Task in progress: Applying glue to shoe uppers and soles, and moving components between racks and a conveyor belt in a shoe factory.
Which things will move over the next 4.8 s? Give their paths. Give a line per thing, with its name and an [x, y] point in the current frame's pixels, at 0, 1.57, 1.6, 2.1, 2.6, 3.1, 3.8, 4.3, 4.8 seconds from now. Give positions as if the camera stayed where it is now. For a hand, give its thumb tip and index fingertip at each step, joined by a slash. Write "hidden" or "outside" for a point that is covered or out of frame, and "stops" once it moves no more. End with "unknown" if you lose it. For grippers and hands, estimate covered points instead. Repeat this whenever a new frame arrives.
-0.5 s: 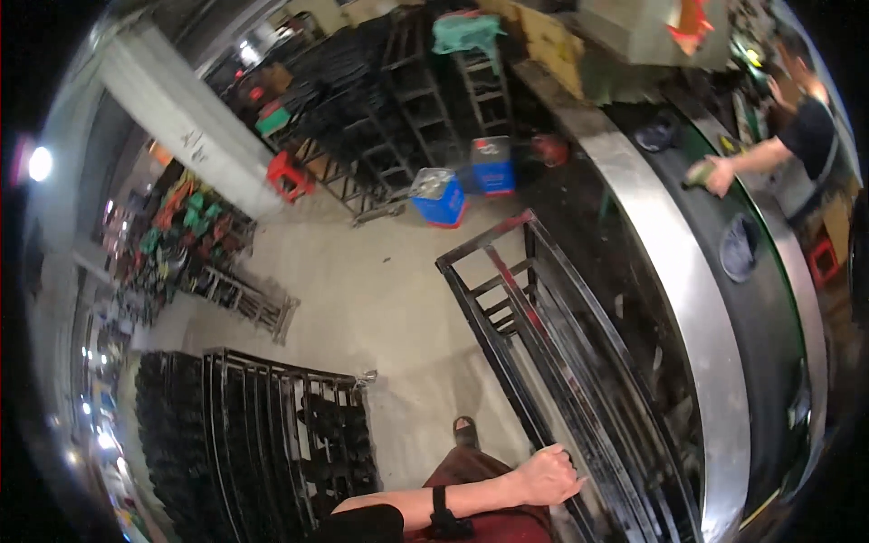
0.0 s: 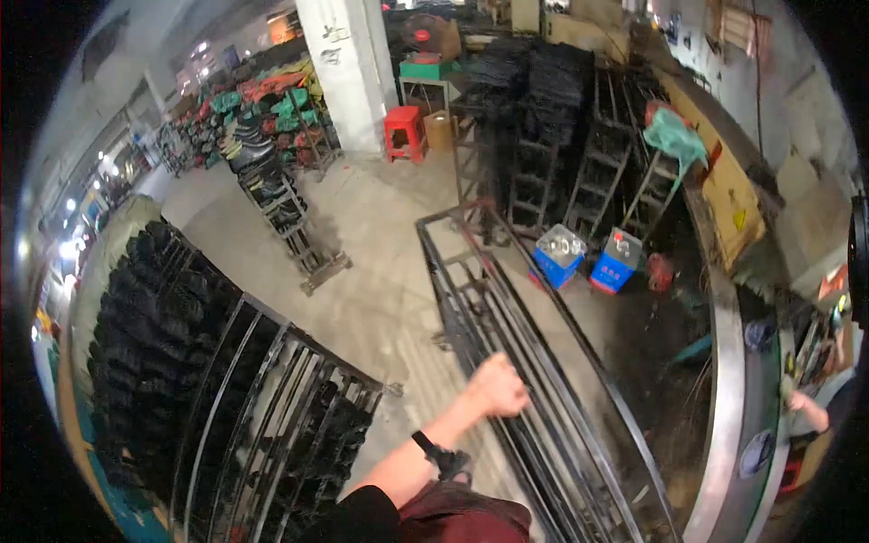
empty black metal rack: [536, 373] [290, 124] [289, 124] [292, 109] [277, 107] [280, 105] [293, 103] [282, 95] [277, 101]
wheeled rack of black shoes on lasts: [282, 204] [251, 169] [249, 170] [251, 164] [248, 188] [244, 187] [237, 199] [241, 210] [240, 193]
left hand: [523, 394]/[507, 397] [241, 187]/[237, 193] [240, 188]/[236, 193] [242, 186]/[242, 192] [250, 208]/[250, 213] [255, 212]/[252, 220] [245, 209]/[251, 212] [248, 228]/[250, 234] [251, 208]/[255, 211]
right hand: outside [361, 159]/[379, 166] [357, 157]/[375, 165] [339, 140]/[348, 145] [329, 130]/[337, 131] [331, 118]/[342, 120] [371, 113]/[384, 113] [344, 106]/[356, 108] [294, 102]/[303, 100]

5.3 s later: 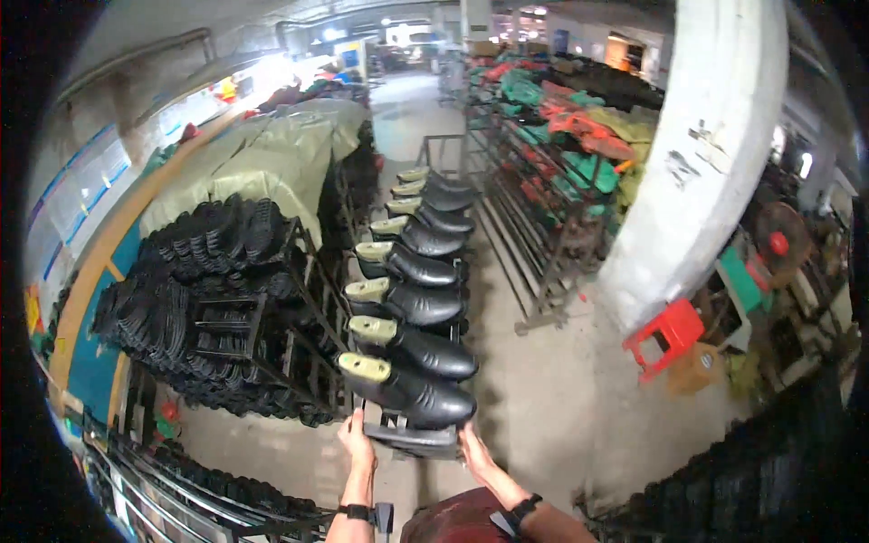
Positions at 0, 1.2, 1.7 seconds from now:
wheeled rack of black shoes on lasts: [418, 299] [513, 458] [537, 467]
left hand: [357, 410]/[361, 428] [496, 538]/[505, 538] [490, 416]/[512, 422]
right hand: [471, 424]/[457, 430] outside outside

